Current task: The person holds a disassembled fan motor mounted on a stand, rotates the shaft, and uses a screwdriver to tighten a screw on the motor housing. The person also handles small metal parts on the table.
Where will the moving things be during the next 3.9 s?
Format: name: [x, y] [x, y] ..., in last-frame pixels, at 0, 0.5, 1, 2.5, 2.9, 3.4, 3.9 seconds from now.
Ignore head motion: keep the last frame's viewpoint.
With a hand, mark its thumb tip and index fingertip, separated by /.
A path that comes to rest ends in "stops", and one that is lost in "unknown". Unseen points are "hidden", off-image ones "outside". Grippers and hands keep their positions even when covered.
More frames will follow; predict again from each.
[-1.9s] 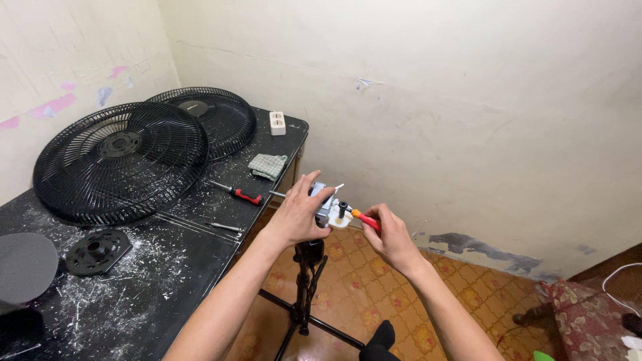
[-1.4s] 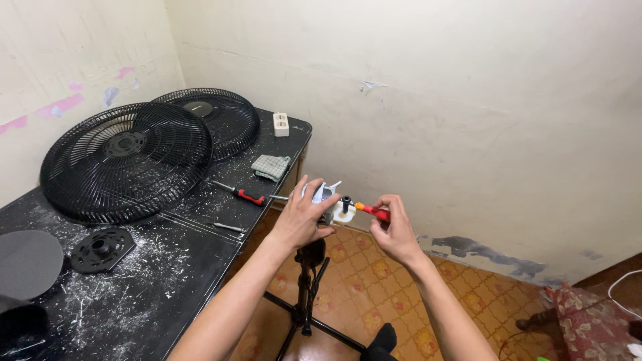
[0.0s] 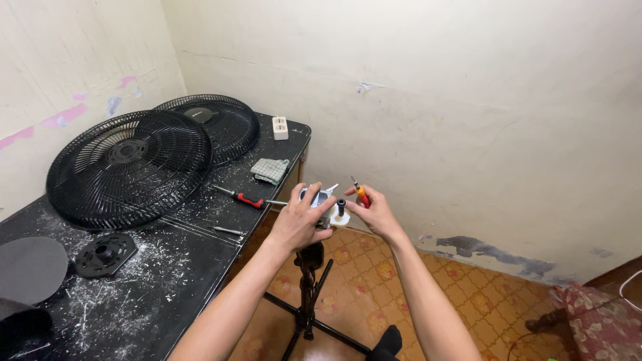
red and orange screwdriver: [360, 193] [346, 186] [347, 189] [347, 190] [353, 195] [356, 240] [353, 237]
left hand: [329, 231]/[334, 197] [329, 234]/[329, 194] [327, 234]/[315, 195] [325, 219]/[304, 190] stops
right hand: [345, 205]/[346, 196] [339, 208]/[331, 191] [336, 210]/[340, 197] [334, 214]/[329, 192] [340, 206]/[337, 199] [355, 246]/[358, 230] [352, 240]/[356, 228]

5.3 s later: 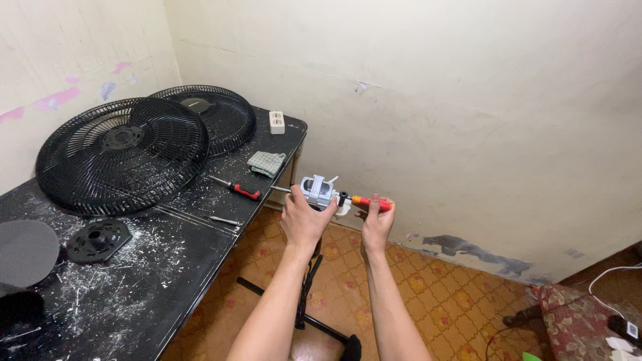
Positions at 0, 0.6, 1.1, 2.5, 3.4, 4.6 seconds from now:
right hand: [378, 197]/[377, 197] [379, 196]/[374, 196] [367, 208]/[370, 198] [363, 215]/[367, 207] [362, 216]/[367, 203] [381, 204]/[369, 199]

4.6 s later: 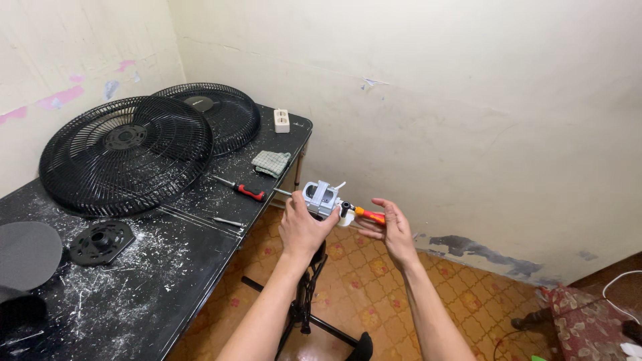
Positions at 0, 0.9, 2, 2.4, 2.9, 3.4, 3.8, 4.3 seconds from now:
left hand: [338, 210]/[304, 196] [337, 210]/[303, 197] [338, 211]/[304, 197] [339, 212]/[305, 197] [339, 212]/[305, 197] [337, 213]/[305, 198] [339, 213]/[306, 197] [328, 213]/[302, 177]
right hand: [386, 207]/[373, 201] [379, 217]/[381, 208] [366, 220]/[373, 213] [365, 223]/[371, 208] [366, 214]/[368, 209] [362, 220]/[364, 208] [358, 217]/[363, 213] [360, 218]/[360, 206]

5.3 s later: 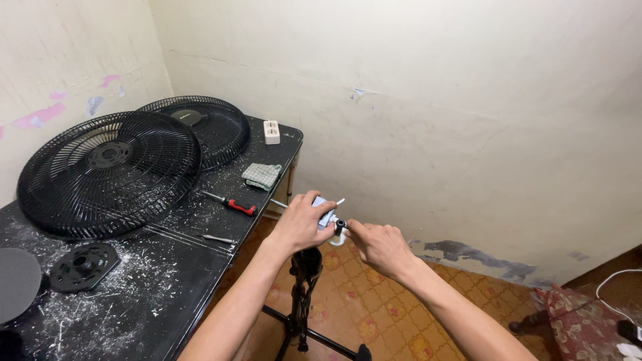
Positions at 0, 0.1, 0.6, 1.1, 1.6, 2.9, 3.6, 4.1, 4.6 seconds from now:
silver fan motor on black stand: [319, 214] [320, 212] [317, 211] [303, 216] [302, 218] [311, 223] stops
red and orange screwdriver: hidden hidden [380, 230] [338, 192] [321, 204] [352, 250] hidden hidden hidden
left hand: [332, 226]/[333, 204] [333, 225]/[334, 203] [313, 231]/[291, 214] [328, 252]/[282, 230] [312, 257]/[302, 241] [314, 265]/[309, 239] [272, 215]/[307, 218] [285, 211]/[314, 215] [283, 214]/[310, 216]
right hand: [350, 234]/[354, 228] [348, 233]/[354, 227] [373, 231]/[380, 228] [322, 215]/[322, 180] [310, 233]/[308, 207] [351, 246]/[344, 257] [337, 233]/[327, 233] [332, 242]/[324, 237] [345, 233]/[332, 234]

